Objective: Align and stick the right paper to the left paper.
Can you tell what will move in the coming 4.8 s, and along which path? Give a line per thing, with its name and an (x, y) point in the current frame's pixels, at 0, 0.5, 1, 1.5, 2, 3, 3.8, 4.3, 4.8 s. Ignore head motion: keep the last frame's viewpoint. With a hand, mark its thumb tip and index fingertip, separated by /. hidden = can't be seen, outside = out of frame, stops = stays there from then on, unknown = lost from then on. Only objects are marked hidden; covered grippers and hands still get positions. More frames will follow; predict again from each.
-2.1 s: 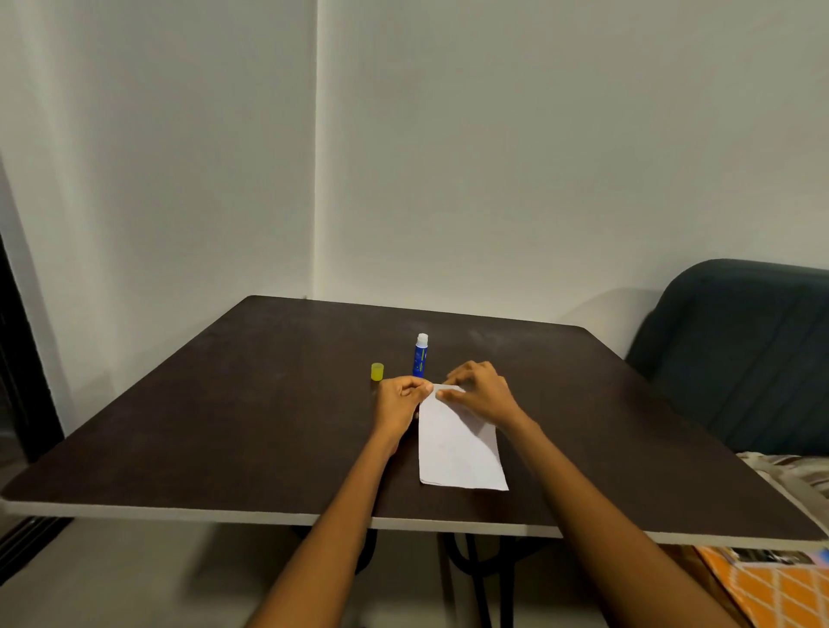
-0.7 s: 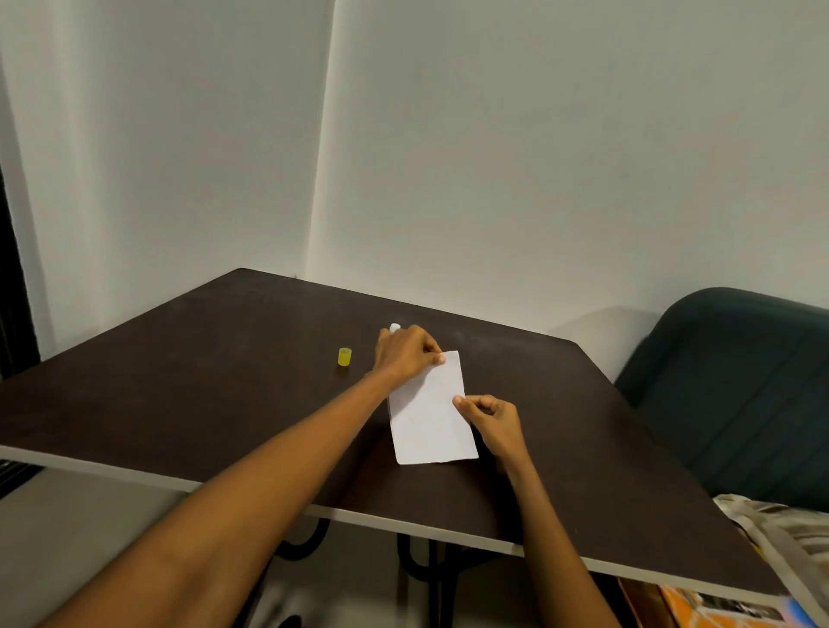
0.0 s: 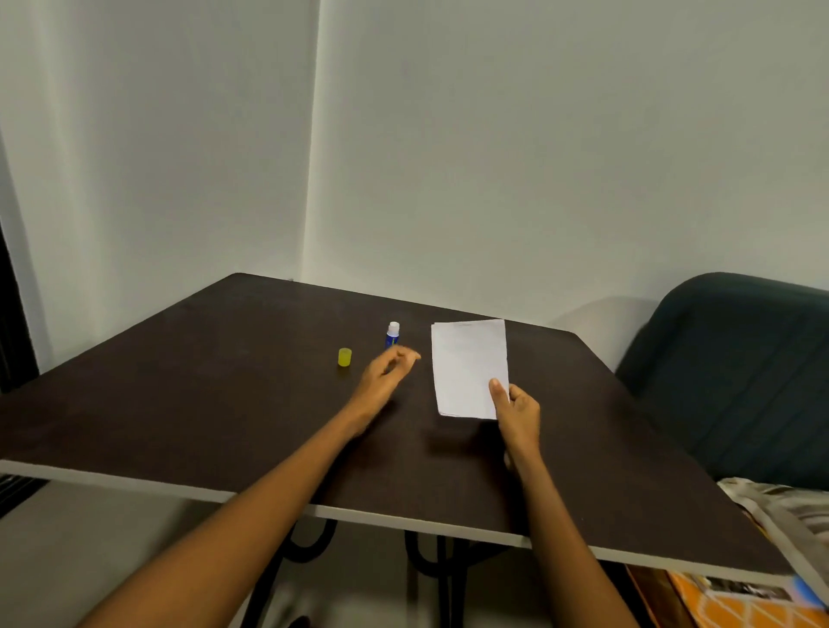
white paper sheets stuck together: (470, 368) (448, 379) (447, 379) (453, 396) (461, 413) (469, 409) (467, 363) (446, 391) (443, 396)
left hand: (415, 355)/(423, 358) (411, 355)/(425, 360) (415, 365)/(380, 339) (434, 401)/(410, 355) (441, 417)/(433, 376) (445, 408)/(432, 370) (441, 401)/(435, 396) (429, 399)/(420, 360) (433, 409)/(433, 387)
right hand: (491, 381)/(485, 393) (470, 389)/(466, 398) (470, 389)/(465, 403) (469, 384)/(467, 398) (470, 385)/(475, 385) (491, 381)/(487, 389) (487, 387)/(473, 388) (473, 396)/(476, 390) (444, 410)/(440, 395)

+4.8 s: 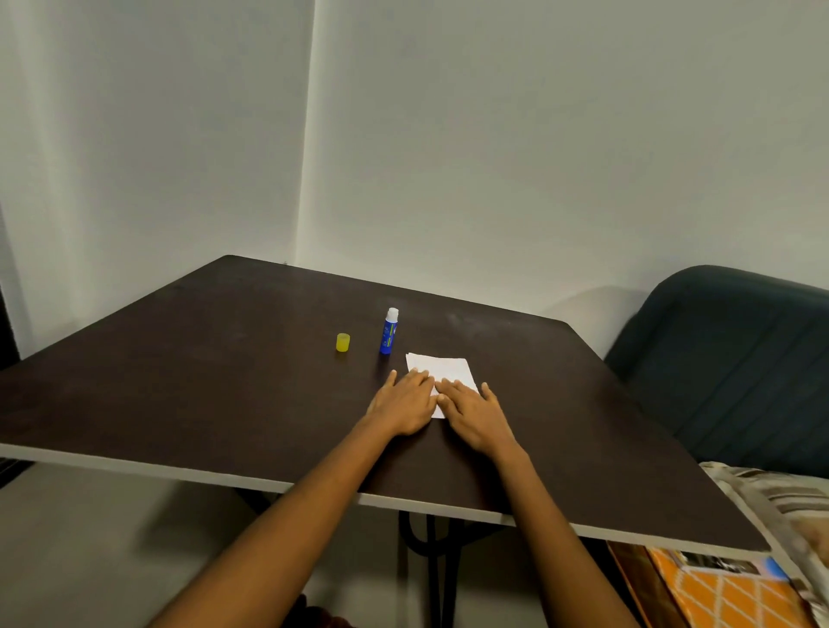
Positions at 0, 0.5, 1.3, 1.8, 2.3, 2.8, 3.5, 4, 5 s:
white paper sheets stuck together: (442, 381) (435, 382) (443, 391) (449, 387) (449, 385) (460, 371) (462, 361) (454, 367) (461, 361)
left hand: (432, 393)/(431, 372) (434, 393)/(429, 368) (420, 375)/(408, 353) (422, 380)/(416, 347) (428, 361)/(415, 353) (431, 375)/(426, 371) (434, 370)/(428, 368) (427, 337)/(422, 337) (443, 351)/(423, 348)
right hand: (443, 395)/(437, 380) (438, 384)/(437, 366) (468, 388)/(483, 373) (463, 397)/(482, 393) (463, 396)/(482, 399) (468, 384)/(486, 395) (478, 373)/(492, 401) (470, 380)/(479, 406) (494, 372)/(499, 388)

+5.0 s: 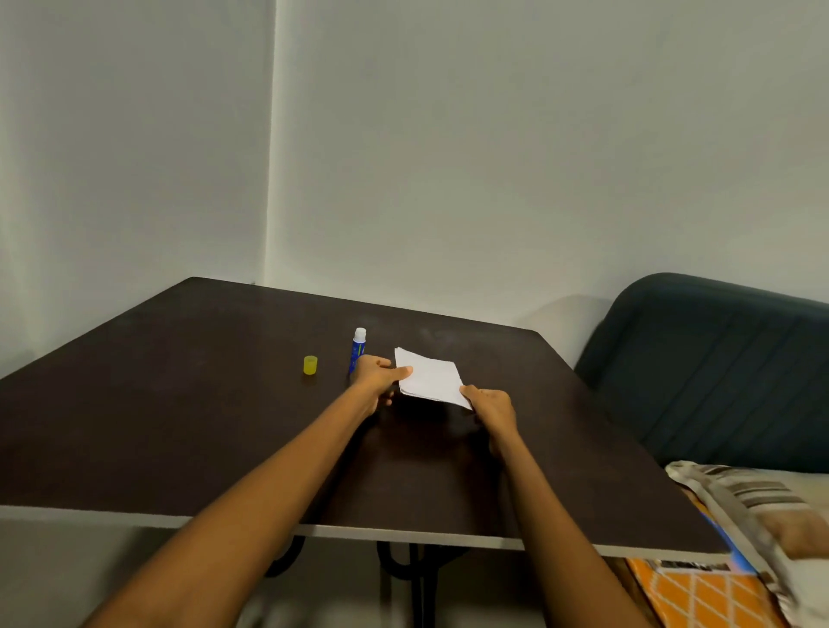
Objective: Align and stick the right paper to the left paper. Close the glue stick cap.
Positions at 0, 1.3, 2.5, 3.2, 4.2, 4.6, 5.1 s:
white paper sheets stuck together: (431, 378) (445, 393) stops
blue glue stick: (358, 351) (358, 351) (358, 351) (378, 347) (353, 349) (355, 352) (357, 356)
left hand: (412, 370)/(393, 367) (427, 406)/(416, 388) (376, 376)/(370, 350) (355, 353)/(353, 330) (354, 343)/(360, 343) (358, 348)/(365, 339) (362, 351)/(369, 342)
right hand: (463, 388)/(469, 405) (481, 398)/(488, 407) (391, 383)/(399, 359) (375, 350)/(380, 351) (347, 374)/(351, 373) (346, 377)/(357, 379) (345, 378)/(356, 380)

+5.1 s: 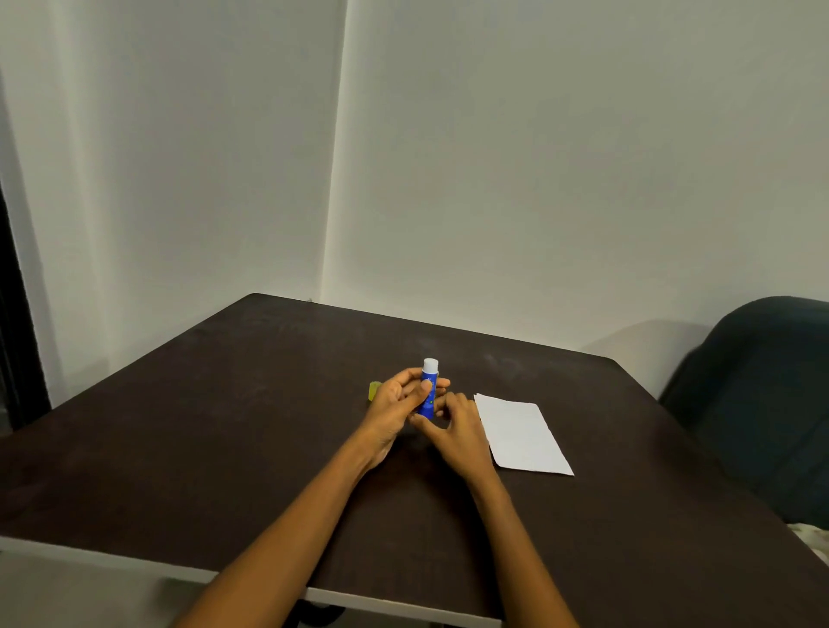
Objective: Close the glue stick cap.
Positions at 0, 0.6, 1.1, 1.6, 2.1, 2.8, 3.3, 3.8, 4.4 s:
blue glue stick: (429, 390) (427, 385) (426, 383) (428, 387) (430, 392) (428, 388) (380, 371) (367, 367) (400, 394)
yellow glue stick cap: (373, 390) (373, 390) (373, 390) (373, 390) (373, 390) (373, 390) (385, 387) (397, 385) (416, 371)
left hand: (431, 382)/(438, 372) (432, 382)/(433, 361) (428, 381)/(427, 361) (431, 379)/(431, 362) (435, 383)/(435, 369) (435, 387)/(434, 370) (390, 373)/(380, 358) (372, 370)/(361, 349) (409, 400)/(407, 375)
right hand: (411, 411)/(424, 414) (421, 404)/(423, 390) (423, 403)/(422, 377) (422, 406)/(435, 399) (416, 410)/(436, 405) (421, 408)/(431, 397) (399, 405)/(410, 374) (390, 384)/(396, 388) (413, 374)/(418, 362)

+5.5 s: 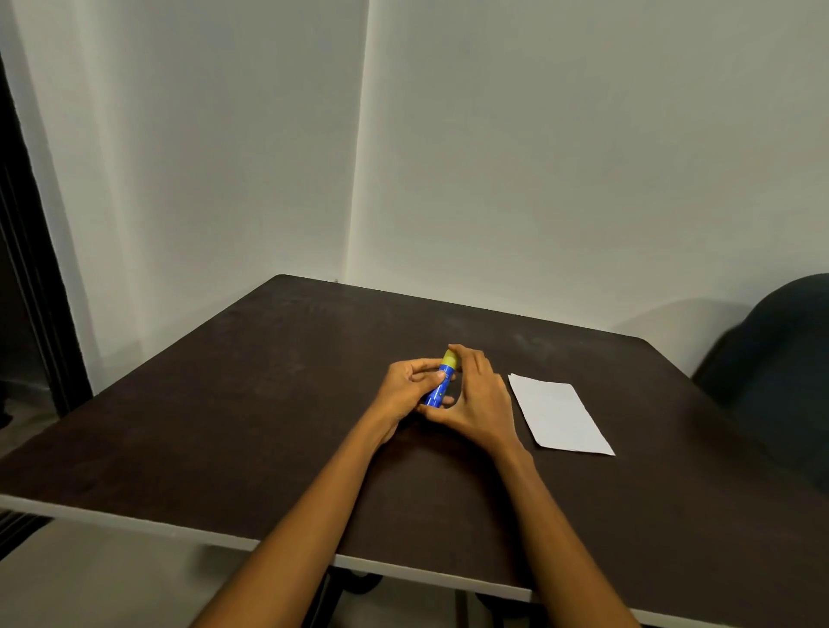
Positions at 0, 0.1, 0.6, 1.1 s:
left hand: (447, 373)/(451, 361) (446, 375)/(450, 361) (435, 354)/(451, 354) (422, 346)/(435, 348)
right hand: (419, 401)/(450, 348) (418, 402)/(449, 348) (438, 391)/(442, 362) (436, 394)/(454, 350)

